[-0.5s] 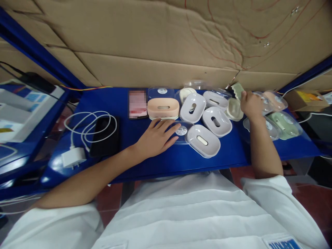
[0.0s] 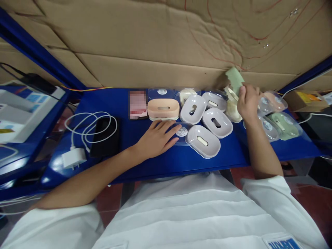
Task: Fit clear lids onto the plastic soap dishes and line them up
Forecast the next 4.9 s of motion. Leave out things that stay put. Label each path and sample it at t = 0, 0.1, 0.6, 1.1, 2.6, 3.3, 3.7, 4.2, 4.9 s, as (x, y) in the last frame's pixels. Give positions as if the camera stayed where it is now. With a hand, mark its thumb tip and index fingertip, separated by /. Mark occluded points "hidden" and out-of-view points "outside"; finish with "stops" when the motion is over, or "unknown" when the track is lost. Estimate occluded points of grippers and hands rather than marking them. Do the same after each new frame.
green soap dish: (235, 80) (218, 86) (214, 90) (214, 90) (214, 90) (214, 90) (214, 90) hidden hidden
gray soap dish: (265, 104) (265, 104) (265, 104) (265, 104) (265, 104) (248, 102) (250, 89) (218, 88) (210, 94)
clear plastic lid: (265, 101) (265, 101) (257, 98) (256, 99) (217, 93) (217, 93) (217, 93) hidden hidden
gray soap dish: (268, 129) (268, 129) (268, 129) (268, 129) (268, 129) (268, 129) (268, 129) (268, 129) (261, 128)
right hand: (242, 88)/(237, 87) (232, 92)/(228, 89) (251, 97)/(257, 93) (247, 104)/(259, 96) (234, 93)/(232, 87) (243, 105)/(247, 105) (251, 94)/(253, 92) (216, 98)/(215, 92) (257, 132)/(266, 118)

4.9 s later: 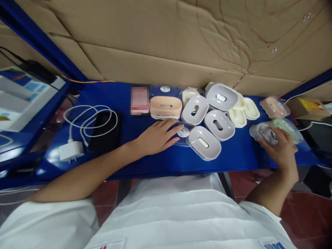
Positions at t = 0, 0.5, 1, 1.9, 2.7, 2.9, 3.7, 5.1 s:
gray soap dish: (264, 133) (271, 122) (178, 117) (165, 108) (184, 86) (186, 89) stops
clear plastic lid: (267, 132) (277, 121) (179, 111) hidden hidden hidden hidden hidden
cream drip tray: hidden hidden hidden hidden (170, 108) (165, 106) (190, 80) (190, 80)
green soap dish: (288, 130) (288, 130) (288, 130) (288, 130) (288, 130) (288, 130) (288, 130) (273, 127)
clear plastic lid: (290, 128) (290, 128) (290, 128) (290, 128) (290, 128) (290, 128) (290, 128) (273, 117)
left hand: (177, 138)/(183, 127) (178, 137)/(183, 127) (180, 134)/(169, 104) (167, 120)/(156, 95) (171, 119)/(168, 112) (164, 112)/(163, 104) (177, 140)/(179, 130) (178, 138)/(183, 126)
right hand: (259, 137)/(269, 123) (262, 127)/(285, 112) (186, 133)/(180, 107) (175, 120)/(165, 114) (187, 97)/(179, 90) (175, 119)/(170, 114) (212, 91)/(208, 84) (256, 117)/(267, 107)

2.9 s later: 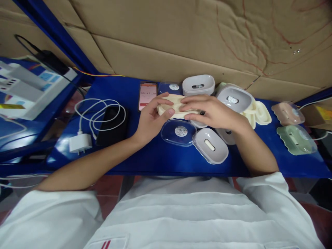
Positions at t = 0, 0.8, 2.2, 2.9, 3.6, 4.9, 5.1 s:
cream drip tray: (177, 106) (205, 81) stops
green soap dish: (296, 139) (296, 139) (286, 135) (181, 118) (180, 108) (226, 66) (224, 70)
clear plastic lid: (299, 136) (299, 136) (288, 125) (228, 68) (204, 78) stops
cream drip tray: hidden hidden hidden (184, 119) (173, 122) (187, 116) (189, 116)
left hand: (175, 111)/(173, 103) (183, 140)/(186, 130) (185, 139)/(190, 127) (187, 135)/(171, 100) (176, 129)/(164, 90) (185, 133)/(176, 100) (186, 133)/(178, 104)
right hand: (185, 119)/(179, 113) (225, 93)/(221, 85) (268, 122)/(280, 114) (216, 91)/(222, 47) (186, 133)/(168, 117) (234, 72)/(231, 67) (231, 76)/(229, 73)

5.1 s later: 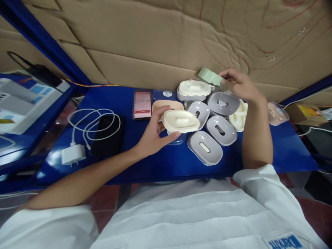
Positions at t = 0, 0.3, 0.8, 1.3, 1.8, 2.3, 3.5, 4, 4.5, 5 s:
cream drip tray: (181, 121) (182, 120) (182, 109) (216, 75) (220, 74) stops
peach soap dish: (277, 113) (277, 113) (277, 113) (277, 113) (271, 112) (272, 118) (181, 122) (182, 117) (178, 113) (208, 57)
clear plastic lid: (279, 111) (279, 111) (279, 111) (279, 111) (273, 109) (274, 115) (225, 62) (221, 68) (230, 82) (230, 82)
cream drip tray: hidden hidden hidden hidden hidden hidden (181, 122) (179, 120) (180, 134) (179, 119)
left hand: (180, 137)/(171, 110) (180, 134)/(172, 113) (170, 128)/(162, 103) (179, 135)/(178, 126) (180, 142)/(185, 138) (182, 144)/(185, 145) (183, 145)/(170, 106) (181, 139)/(168, 104) (175, 138)/(168, 103) (175, 126)/(168, 106)
right hand: (218, 82)/(217, 79) (217, 85)/(214, 75) (195, 117)/(190, 114) (223, 85)/(222, 77) (267, 113)/(279, 107) (264, 119)/(281, 113) (218, 79)/(222, 55) (210, 91)/(206, 68) (188, 128)/(169, 126) (214, 76)/(205, 67)

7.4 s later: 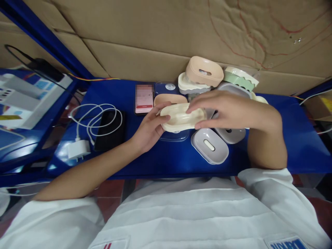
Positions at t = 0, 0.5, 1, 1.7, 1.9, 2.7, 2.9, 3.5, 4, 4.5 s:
cream drip tray: (182, 117) (192, 98) (230, 119) stops
gray soap dish: (210, 146) (210, 146) (210, 146) (202, 141) (198, 141) (204, 135) (200, 136) (268, 102) (273, 133) (266, 135)
cream drip tray: hidden hidden hidden hidden (196, 157) (184, 153) (183, 155) stops
gray soap dish: (207, 107) (207, 107) (207, 107) (207, 107) (207, 107) (207, 107) (207, 107) (207, 107) (204, 111) (188, 147)
left hand: (172, 117)/(171, 105) (177, 123)/(175, 98) (184, 151)/(196, 145) (180, 140)/(182, 139) (185, 155)/(187, 156) (187, 176)/(177, 169) (179, 148)/(172, 148) (178, 137)/(186, 130) (195, 128)/(200, 119) (163, 167)/(176, 161)
right hand: (196, 123)/(188, 116) (213, 99)/(216, 99) (191, 110)/(186, 111) (196, 156)/(198, 147) (196, 153)/(192, 150) (203, 147)/(200, 141) (199, 151)/(195, 143) (254, 122)/(261, 108) (259, 137)/(268, 127) (203, 164)/(201, 149)

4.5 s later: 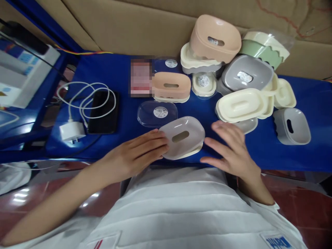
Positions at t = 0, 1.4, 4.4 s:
cream drip tray: (188, 150) (180, 140) hidden
gray soap dish: (181, 137) (174, 141) (312, 128)
clear plastic lid: (157, 113) (174, 132) (314, 122)
left hand: (157, 156)/(171, 150) (165, 149)/(165, 138) (145, 89)/(132, 66)
right hand: (203, 155)/(201, 139) (195, 152)/(194, 136) unknown

